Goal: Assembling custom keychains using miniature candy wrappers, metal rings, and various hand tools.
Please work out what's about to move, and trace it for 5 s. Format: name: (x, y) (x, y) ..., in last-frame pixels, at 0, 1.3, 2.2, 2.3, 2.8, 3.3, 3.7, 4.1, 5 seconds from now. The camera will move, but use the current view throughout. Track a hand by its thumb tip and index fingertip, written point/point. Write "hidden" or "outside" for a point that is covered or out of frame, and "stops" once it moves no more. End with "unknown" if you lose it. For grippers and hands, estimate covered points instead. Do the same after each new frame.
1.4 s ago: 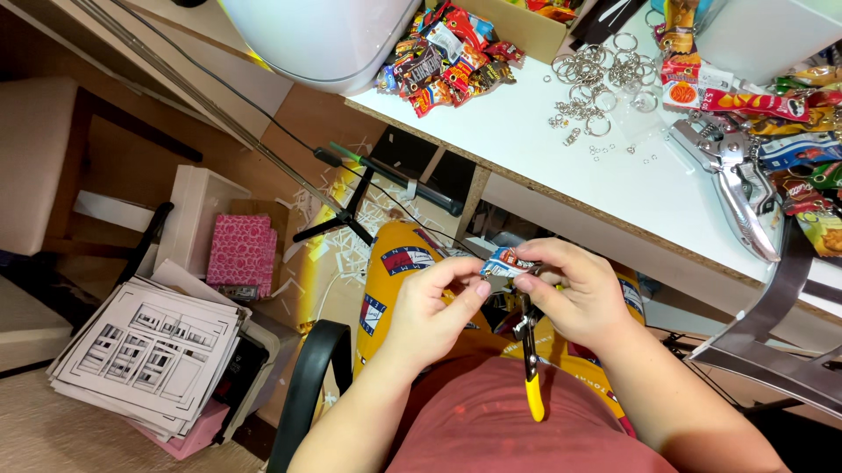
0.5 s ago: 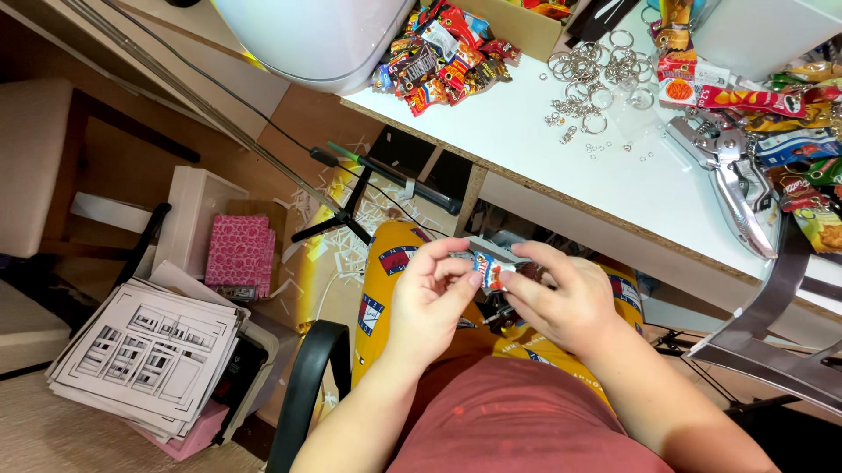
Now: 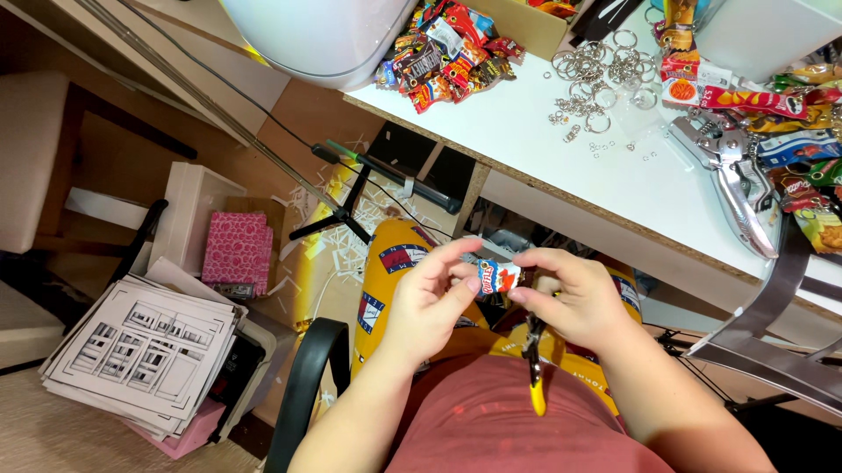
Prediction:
yellow-handled black pliers: (534, 357) (540, 364) (566, 358) (594, 354) outside (589, 260) (522, 270) (519, 275) (664, 102)
blue, white and red mini wrapper keychain: (499, 277) (498, 288) (511, 286) (537, 265) hidden hidden hidden hidden hidden
left hand: (480, 281)/(479, 244) (476, 274)/(483, 262) (462, 266)/(468, 237) (467, 269)/(472, 239) (481, 279)/(487, 254) (537, 319)/(540, 271) (504, 309)/(505, 333) (466, 292)/(522, 307) (524, 288)/(522, 282)
right hand: (520, 291)/(518, 261) (514, 306)/(520, 283) (523, 308)/(527, 282) (545, 287)/(554, 260) outside (574, 204)/(573, 191) (544, 302)/(528, 290) (527, 315)/(488, 288) (616, 148)/(633, 96)

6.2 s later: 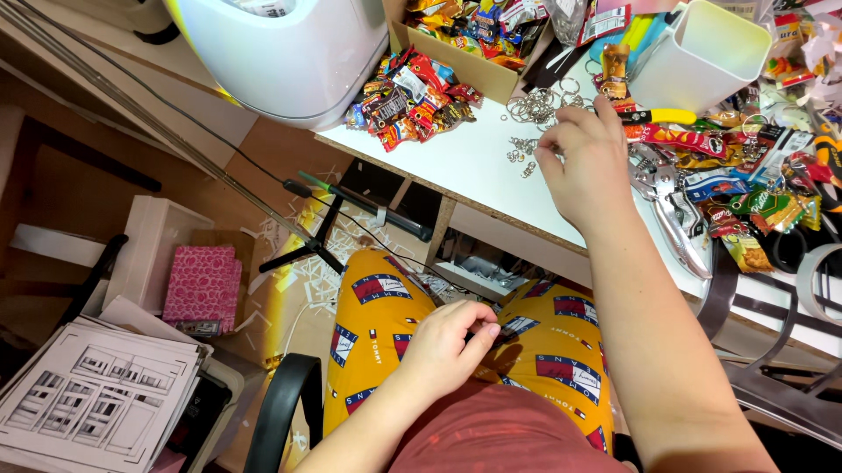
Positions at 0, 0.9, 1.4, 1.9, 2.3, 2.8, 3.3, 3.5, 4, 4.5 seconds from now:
small metal jump ring: hidden (561, 129) (558, 134) (494, 216) (447, 276) hidden hidden hidden hidden (456, 276)
left hand: (495, 327)/(493, 326) (494, 327)/(493, 328) (494, 323)/(495, 321) (464, 262)/(481, 259) (439, 261)/(448, 255) (454, 274)/(454, 267) stops
right hand: (542, 150)/(544, 146) (563, 143)/(560, 118) (566, 135)/(559, 123) (476, 267)/(466, 260) (457, 291)/(452, 290) (542, 150)/(536, 141) (533, 152)/(530, 147) (536, 154)/(530, 152) (531, 154)/(525, 152) (489, 255)/(482, 254)

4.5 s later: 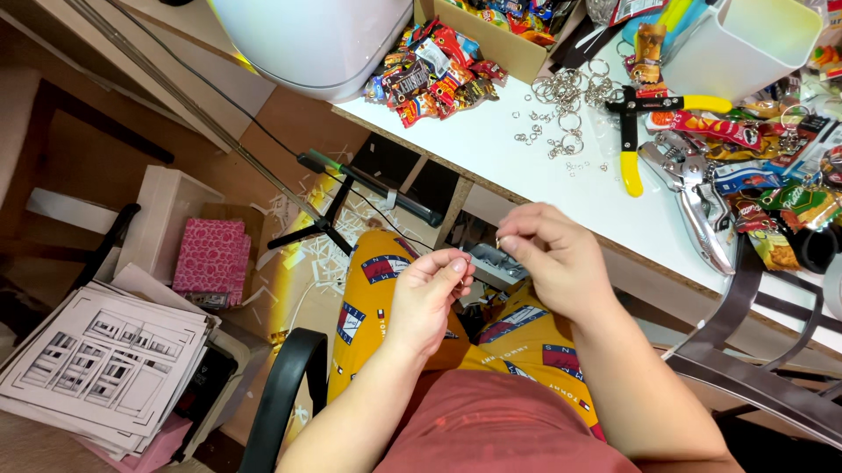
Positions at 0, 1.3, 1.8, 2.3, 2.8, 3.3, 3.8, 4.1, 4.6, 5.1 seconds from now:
orange mini candy wrapper: hidden hidden hidden hidden hidden hidden (533, 30) (533, 30) (561, 20) (546, 32)
metal key ring: (507, 243) (482, 275) (483, 278) (486, 273) (487, 274) (528, 175) (577, 51) hidden hidden hidden
left hand: (464, 260)/(467, 253) (469, 270)/(476, 261) (468, 269)/(477, 262) (471, 269)/(479, 262) (476, 271)/(480, 262) (465, 269)/(471, 266) (459, 272)/(465, 266) (471, 272)/(476, 269) stops
right hand: (505, 238)/(498, 237) (484, 273)/(482, 272) (485, 277)/(483, 276) (490, 268)/(490, 268) (483, 270)/(485, 267) (520, 189)/(519, 163) (555, 47)/(545, 41) (521, 66)/(528, 15) (578, 27)/(581, 17) (562, 23)/(551, 13)

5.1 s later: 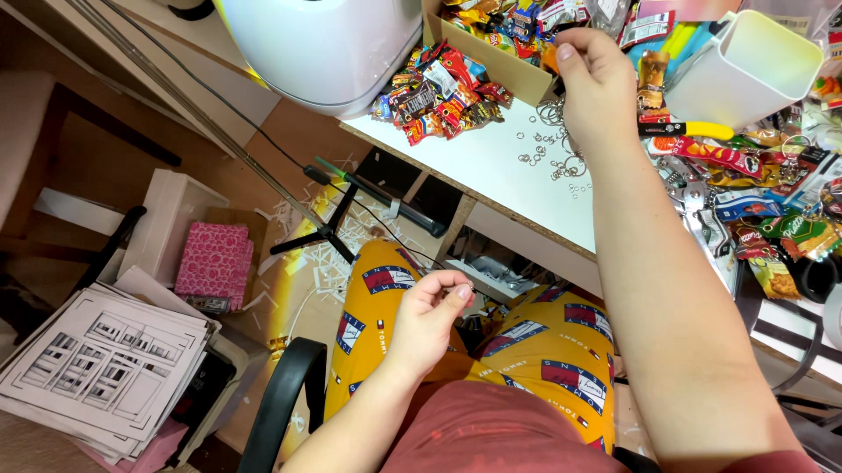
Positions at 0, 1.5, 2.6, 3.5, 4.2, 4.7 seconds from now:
blue and green mini candy wrapper: hidden (530, 116) (515, 318) (515, 324) (515, 328) (505, 314)
left hand: (468, 290)/(472, 283) (460, 287)/(464, 280) (476, 299)/(482, 299) (483, 311)/(488, 313) (487, 316)/(493, 318) (489, 311)/(493, 300)
right hand: (567, 50)/(556, 39) (543, 134)/(571, 117) (511, 310)/(512, 291) (518, 303)/(511, 294) (516, 307)/(503, 295) (511, 300)/(501, 287)

